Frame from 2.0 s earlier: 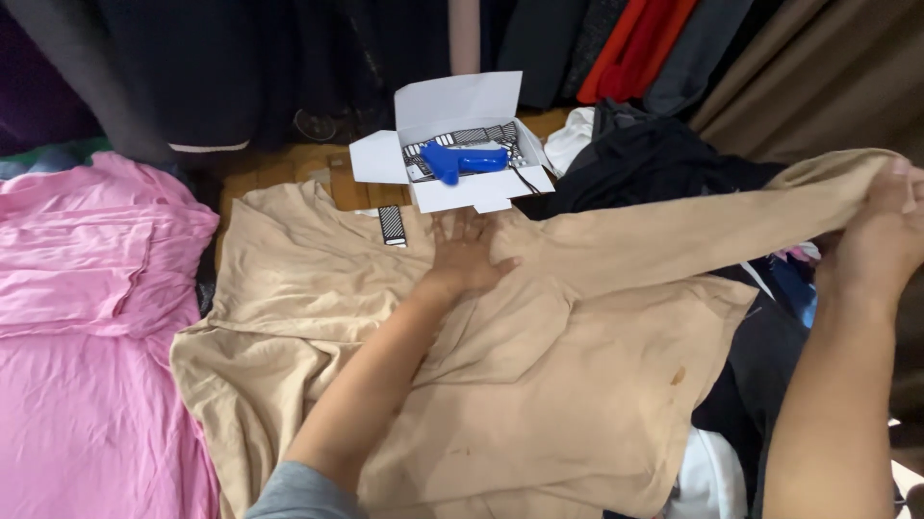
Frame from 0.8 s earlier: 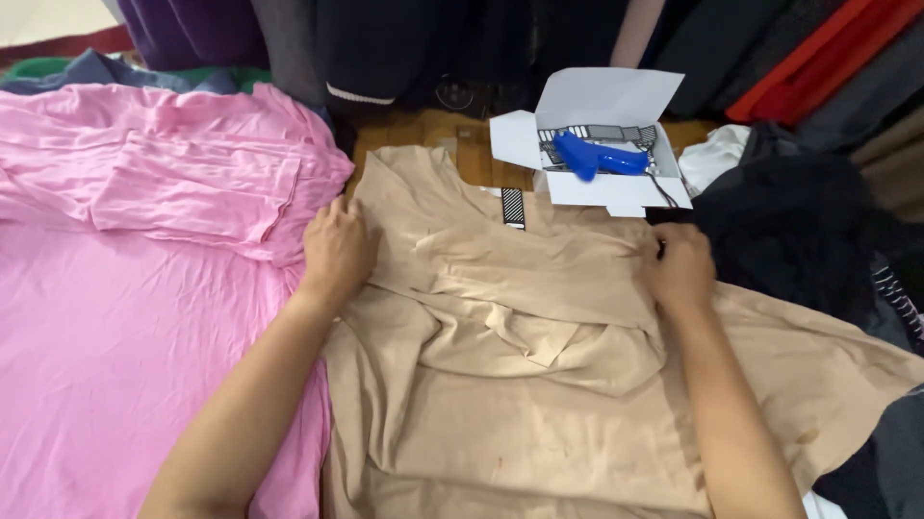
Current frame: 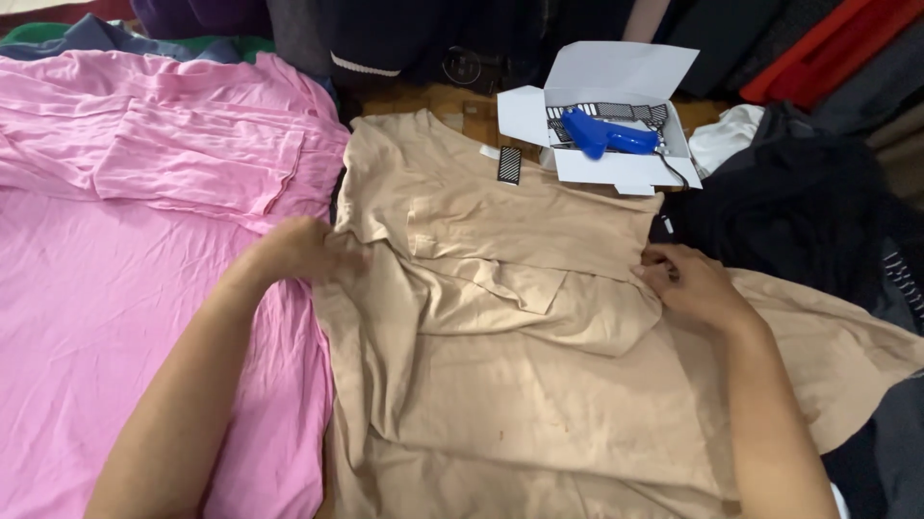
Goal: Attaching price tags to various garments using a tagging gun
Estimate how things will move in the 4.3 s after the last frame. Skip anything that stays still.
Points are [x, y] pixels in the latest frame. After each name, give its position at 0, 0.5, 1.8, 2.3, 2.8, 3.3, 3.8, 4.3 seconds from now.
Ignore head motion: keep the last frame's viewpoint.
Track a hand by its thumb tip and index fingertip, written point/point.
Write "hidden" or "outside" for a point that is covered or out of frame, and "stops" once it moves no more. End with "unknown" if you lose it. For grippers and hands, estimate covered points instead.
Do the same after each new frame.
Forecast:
beige long-sleeved shirt: [513, 339] [504, 343] [510, 344] [505, 348] [493, 351] [492, 377] [515, 333] [509, 322]
left hand: [359, 258]/[329, 259] [346, 238]/[322, 251] [338, 310]/[313, 295] [327, 349]/[288, 331] [264, 277]/[257, 269] [218, 263]/[243, 253] [368, 207]/[369, 169] [373, 209]/[339, 189]
right hand: [639, 269]/[645, 250] [664, 328]/[672, 350] [676, 320]/[679, 341] [666, 360]/[658, 323] [788, 338]/[799, 366] [851, 371]/[836, 356] [676, 257]/[697, 222] [652, 255]/[687, 234]

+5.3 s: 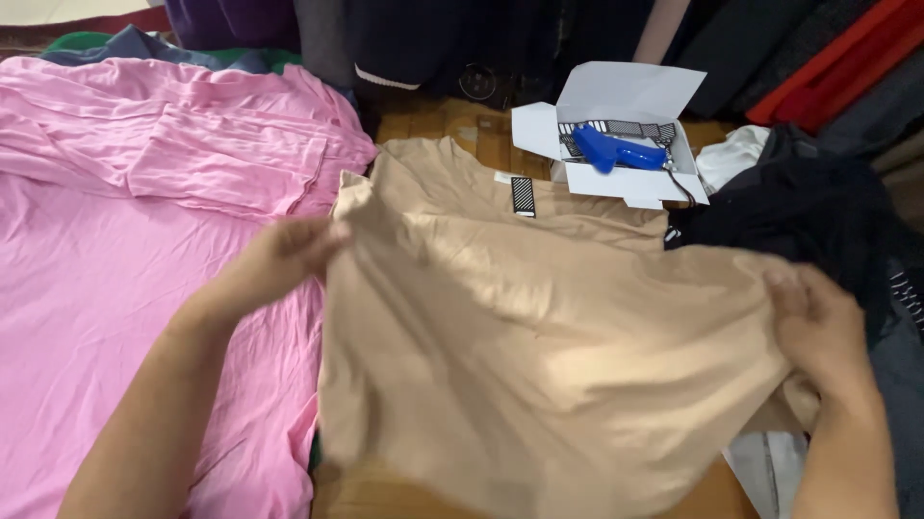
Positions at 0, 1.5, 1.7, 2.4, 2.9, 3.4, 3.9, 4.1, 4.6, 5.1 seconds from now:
beige long-sleeved shirt: [531, 339] [520, 323] [521, 315] [503, 318] [514, 309] [383, 251] [179, 177] [180, 162] [213, 181] [202, 187]
left hand: [350, 233]/[348, 263] [433, 254]/[399, 242] [396, 224]/[376, 214] [385, 226]/[361, 219] [385, 193]/[377, 161] [109, 114]/[95, 68] outside outside [2, 130]/outside outside
right hand: [776, 272]/[769, 287] [634, 295]/[669, 285] [640, 293]/[672, 274] [611, 286]/[638, 275] [638, 282]/[646, 262] [592, 200]/[588, 179] [407, 113]/[403, 93] [337, 107]/[350, 100] [341, 144]/[364, 126] [346, 154]/[380, 126]

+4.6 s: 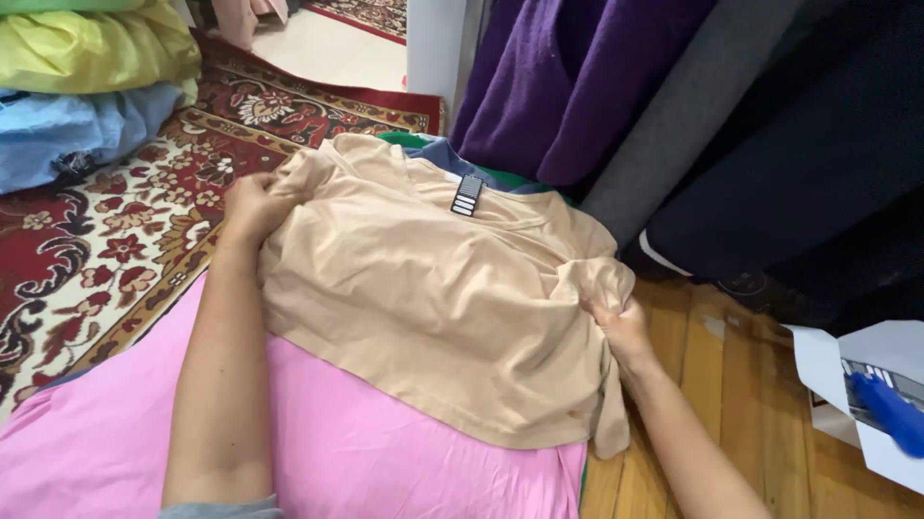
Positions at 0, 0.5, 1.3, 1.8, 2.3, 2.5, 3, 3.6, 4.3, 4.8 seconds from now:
beige long-sleeved shirt: [445, 288] [442, 297] [441, 289] [436, 301] [352, 420] outside outside outside [373, 403] [412, 355]
left hand: [308, 192]/[288, 178] [304, 209]/[266, 207] [290, 309]/[263, 268] [218, 252]/[234, 229] outside outside outside outside [372, 290]/[366, 271] [323, 187]/[301, 178]
right hand: [579, 300]/[600, 286] [587, 317]/[622, 295] [542, 405]/[526, 387] [573, 461]/[554, 432] outside outside outside outside [525, 362]/[519, 356] [576, 269]/[611, 249]

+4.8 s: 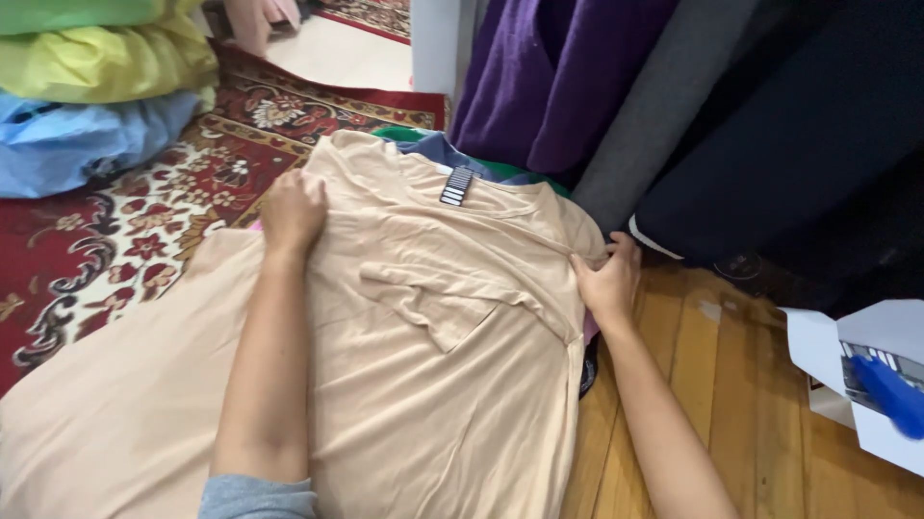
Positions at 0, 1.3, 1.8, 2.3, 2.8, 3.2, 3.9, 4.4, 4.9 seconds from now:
beige long-sleeved shirt: [411, 346] [412, 339] [392, 340] [383, 335] [381, 336] [395, 337] [418, 323] [424, 312] [396, 312]
left hand: [322, 184]/[303, 176] [378, 174]/[352, 194] [358, 175]/[347, 171] [292, 219]/[277, 200] [255, 224]/[256, 220] [392, 192]/[392, 178] [402, 103]/[395, 100] [446, 153]/[428, 130] [360, 161]/[348, 151]
right hand: [573, 258]/[608, 237] [581, 240]/[596, 227] [548, 236]/[549, 237] [456, 303]/[462, 278] [445, 341]/[443, 332] [554, 231]/[571, 206] [612, 180]/[603, 166] [531, 187]/[549, 182] [525, 190]/[541, 180]

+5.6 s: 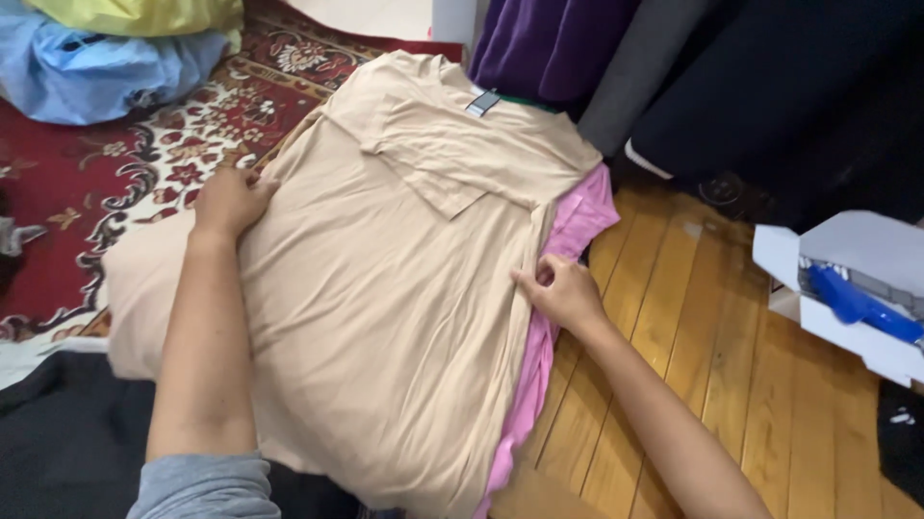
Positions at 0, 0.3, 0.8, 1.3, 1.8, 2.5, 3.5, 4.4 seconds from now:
beige long-sleeved shirt: [390, 259] [375, 259] [364, 265] [353, 249] stops
left hand: [278, 186]/[262, 185] [208, 197]/[197, 194] [345, 269]/[362, 256] [526, 366]/[531, 353] [567, 283]/[563, 238] [645, 425]/[654, 356] [846, 418]/[835, 393] outside
right hand: [514, 276]/[537, 278] [527, 310]/[540, 314] [491, 499]/[486, 480] outside [554, 416]/[557, 410] [708, 421]/[722, 399] [911, 471]/outside outside

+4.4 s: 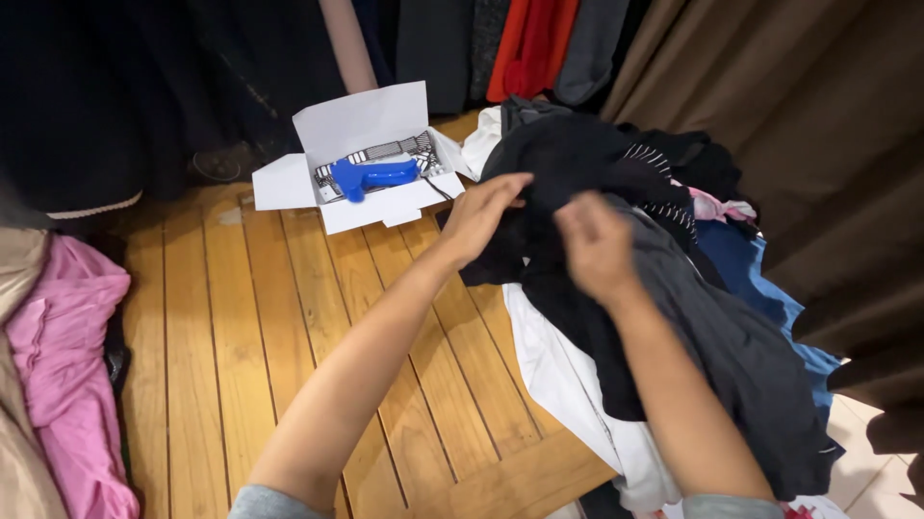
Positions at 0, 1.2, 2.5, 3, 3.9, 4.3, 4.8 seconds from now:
black long-sleeved top: [556, 209] [501, 272] [346, 294] [294, 352] [284, 368] [333, 351] [368, 305]
left hand: [519, 190]/[532, 180] [482, 277]/[441, 236] [206, 208]/[230, 222] [61, 274]/[81, 296] [125, 299]/[122, 289] [186, 314]/[184, 261] [224, 326]/[228, 302]
right hand: [564, 212]/[563, 215] [510, 223]/[498, 197] [353, 272]/[351, 229] [347, 321]/[348, 296] [347, 315]/[342, 293] [334, 296]/[322, 288] [377, 250]/[363, 235]

